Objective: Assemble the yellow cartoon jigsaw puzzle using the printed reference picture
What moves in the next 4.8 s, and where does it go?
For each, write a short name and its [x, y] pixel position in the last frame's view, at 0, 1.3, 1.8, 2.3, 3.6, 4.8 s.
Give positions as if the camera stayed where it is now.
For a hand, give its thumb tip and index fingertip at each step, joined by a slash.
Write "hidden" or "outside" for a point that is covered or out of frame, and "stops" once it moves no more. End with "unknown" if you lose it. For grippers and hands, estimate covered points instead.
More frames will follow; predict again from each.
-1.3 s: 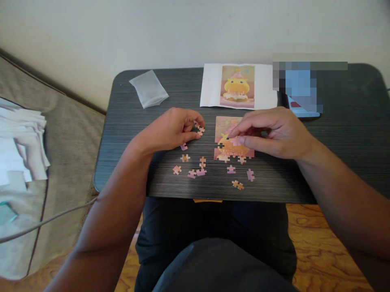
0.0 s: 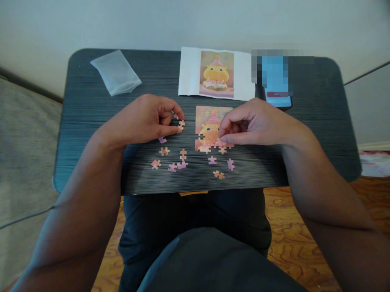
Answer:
salmon pink puzzle piece: [220, 143] [245, 151] [245, 151] [245, 151] hidden hidden
cream and pink puzzle piece: [182, 124] [214, 140] [212, 142] [212, 140] [211, 148] [212, 148]
left hand: [179, 131]/[182, 123] [208, 147]/[219, 133] [210, 146]/[209, 138] [210, 140]/[205, 138] [203, 149]/[205, 155] [204, 147]/[202, 154]
right hand: [222, 143]/[222, 141] [216, 147]/[207, 126] [218, 146]/[206, 121] [220, 148]/[213, 127] [220, 153]/[219, 159] [219, 149]/[218, 151]

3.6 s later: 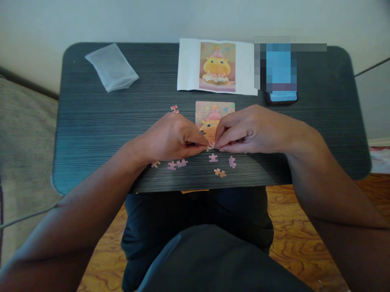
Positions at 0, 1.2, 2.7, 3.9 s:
right hand: [222, 151]/[220, 157] [220, 147]/[219, 148] [220, 149]/[223, 148] [221, 148]/[223, 147]

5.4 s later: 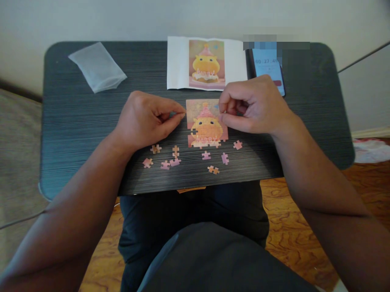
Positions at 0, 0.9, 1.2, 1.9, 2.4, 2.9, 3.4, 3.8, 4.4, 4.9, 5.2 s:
dark pink and orange puzzle piece: [166, 109] [166, 109] [166, 109] [166, 109] [166, 109] [165, 109] [166, 107] [165, 105] [162, 101] [159, 97] [154, 94]
left hand: [181, 117]/[184, 117] [168, 103]/[170, 105] [161, 98]/[164, 98] [160, 97]/[163, 99] [164, 104]/[165, 102] [169, 115]/[166, 105] [169, 112]/[168, 105] [169, 111]/[168, 106] [167, 108]/[159, 106] [165, 94]/[162, 89] [160, 91]/[160, 81]
right hand: [220, 121]/[224, 117] [235, 95]/[240, 103] [254, 77]/[252, 90] [255, 77]/[251, 90] [253, 78]/[250, 91] [253, 80]/[248, 92] [244, 85]/[241, 97] [248, 80]/[244, 92] [248, 79]/[245, 91] [250, 76]/[246, 88] [253, 75]/[247, 86]

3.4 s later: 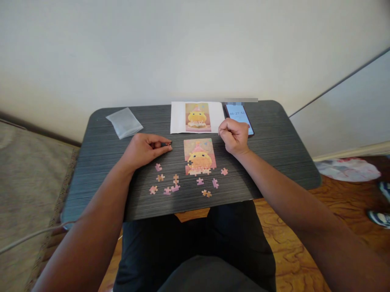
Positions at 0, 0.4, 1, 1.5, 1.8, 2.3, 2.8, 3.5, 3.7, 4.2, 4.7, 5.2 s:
dark pink and orange puzzle piece: [170, 146] [169, 145] [168, 143] [166, 141] [163, 139] [165, 139] [161, 137] [168, 148] [170, 151] stops
left hand: [172, 149]/[171, 144] [172, 148]/[171, 144] [170, 147]/[165, 145] [170, 139]/[167, 135] [166, 137]/[167, 130] [167, 140]/[166, 136] [167, 138]/[166, 134] [173, 148]/[170, 146] [174, 150]/[173, 149] [169, 149]/[169, 149] [171, 189]/[171, 190] [213, 197]/[205, 193]
right hand: [222, 132]/[222, 138] [224, 128]/[223, 135] [225, 127]/[224, 134] [225, 126]/[225, 133] [228, 125]/[225, 131] [228, 125]/[225, 131] [229, 124]/[226, 129] [229, 124]/[226, 130] [228, 124]/[226, 130] [226, 124]/[226, 131] stops

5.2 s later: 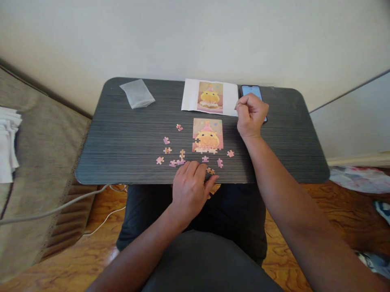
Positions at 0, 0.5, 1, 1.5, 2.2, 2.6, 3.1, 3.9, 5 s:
pink and lilac puzzle piece: [172, 163] [172, 163] [172, 163] [174, 163] [173, 165] [173, 165] [176, 164] [182, 164] [176, 166]
left hand: [215, 175]/[209, 170] [205, 170]/[207, 174] [175, 170]/[176, 166] [170, 167]/[174, 165] [170, 168]/[173, 166] [171, 168]/[172, 166] [174, 169]/[175, 165] [179, 169]/[180, 165] [173, 168]/[175, 171]

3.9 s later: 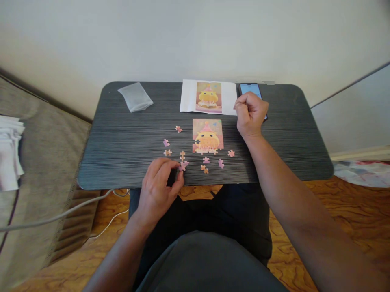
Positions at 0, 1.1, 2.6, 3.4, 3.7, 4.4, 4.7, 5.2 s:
pink and lilac puzzle piece: [182, 166] [177, 168] stops
purple puzzle piece: [166, 143] [166, 143] [166, 143] [166, 143] [166, 143] [169, 144] [171, 136] [186, 119]
left hand: [180, 171]/[181, 168] [174, 170]/[176, 173] [171, 171]/[173, 171] [160, 163]/[160, 161] [158, 149]/[161, 139] [170, 144]/[166, 145] [173, 137]/[174, 135] [189, 123]/[186, 120]

